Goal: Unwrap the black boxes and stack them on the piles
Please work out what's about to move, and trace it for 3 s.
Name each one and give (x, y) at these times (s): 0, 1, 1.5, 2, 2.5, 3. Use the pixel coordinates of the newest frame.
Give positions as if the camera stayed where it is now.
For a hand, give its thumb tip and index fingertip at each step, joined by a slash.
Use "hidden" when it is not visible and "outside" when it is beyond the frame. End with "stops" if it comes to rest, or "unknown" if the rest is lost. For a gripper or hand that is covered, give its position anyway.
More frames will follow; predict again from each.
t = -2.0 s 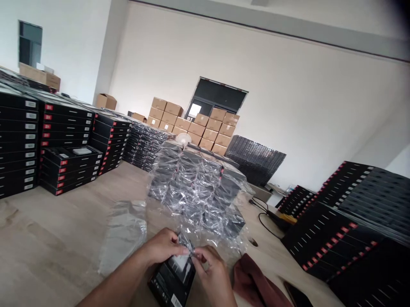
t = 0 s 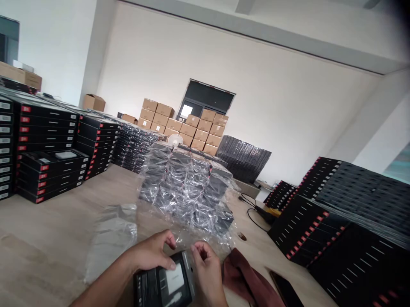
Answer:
black product box: (165, 281) (166, 282) (165, 283) (167, 278) (166, 273) (169, 267)
clear plastic bag: (184, 243) (185, 244) (185, 243) (185, 240) (188, 240) (192, 236)
left hand: (173, 268)/(175, 248) (174, 272)/(175, 247) (174, 271)/(175, 249) (174, 263)/(179, 243) (170, 249)/(178, 239) (171, 238)/(176, 228)
right hand: (193, 245)/(193, 250) (192, 246)/(196, 259) (192, 245)/(193, 255) (191, 246)/(192, 257) (196, 250)/(195, 251) unknown

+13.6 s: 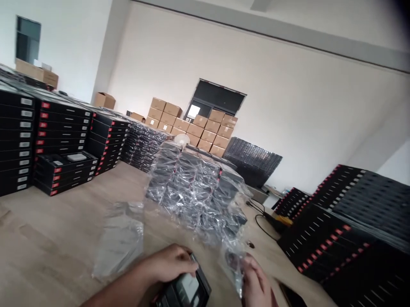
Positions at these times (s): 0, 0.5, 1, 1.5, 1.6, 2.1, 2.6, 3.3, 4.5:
black product box: (184, 287) (175, 290) (175, 276) (177, 265) (178, 267) (179, 269) (181, 275) (183, 276) (189, 281)
clear plastic bag: (234, 256) (200, 278) (196, 257) (197, 251) (195, 244) (195, 245) (196, 245) (197, 244) (200, 250)
left hand: (198, 264)/(198, 278) (194, 270)/(189, 264) (185, 248)/(181, 251) (183, 234)/(177, 242) (185, 238)/(179, 245) (188, 243)/(183, 248) (189, 253)/(189, 251) (187, 244)/(189, 256) (195, 258)/(196, 264)
right hand: (241, 260)/(237, 269) (209, 265)/(212, 279) (205, 259)/(203, 242) (207, 265)/(202, 259) (196, 258)/(196, 249) (192, 256)/(195, 256) (197, 254)/(196, 253) (202, 252)/(202, 245) (209, 244)/(207, 243)

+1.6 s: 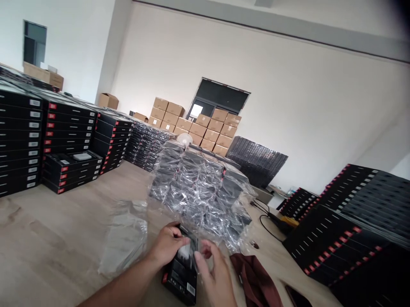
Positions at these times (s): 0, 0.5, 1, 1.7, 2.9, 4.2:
black product box: (181, 266) (183, 268) (185, 274) (186, 275) (193, 279) (181, 278)
left hand: (189, 238)/(183, 244) (192, 242)/(186, 247) (192, 252)/(192, 250) (191, 244)/(192, 255) (199, 257)/(199, 264) (184, 256)/(192, 249)
right hand: (200, 257)/(199, 248) (196, 255)/(198, 255) (201, 253)/(200, 252) (206, 251)/(206, 245) (212, 243)/(210, 242) (209, 257)/(202, 250)

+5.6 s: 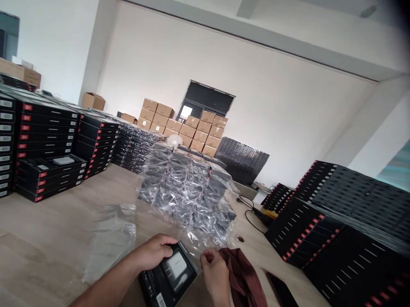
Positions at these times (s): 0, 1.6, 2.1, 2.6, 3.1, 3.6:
black product box: (168, 275) (186, 260) (188, 261) (189, 258) (199, 253) (197, 226)
clear plastic bag: (194, 241) (192, 246) (191, 252) (189, 257) (195, 260) (195, 236)
left hand: (173, 252)/(178, 242) (168, 272)/(170, 256) (171, 275)/(175, 261) (171, 282)/(174, 266) (177, 280)/(185, 238) (189, 261)/(186, 223)
right hand: (204, 254)/(202, 257) (191, 277)/(189, 256) (191, 275)/(188, 252) (199, 256)/(197, 246) (212, 244)/(209, 239) (205, 248)/(199, 242)

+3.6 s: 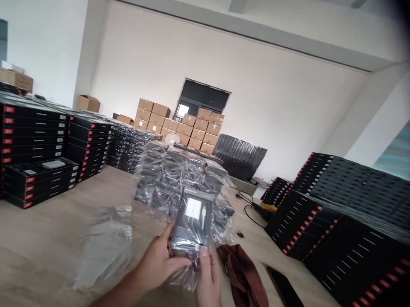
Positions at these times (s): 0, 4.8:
black product box: (42, 168) (165, 239)
maroon cloth: (243, 275) (226, 254)
left hand: (186, 261)/(182, 222) (158, 214)/(173, 222)
right hand: (202, 246)/(196, 240) (222, 262)/(221, 253)

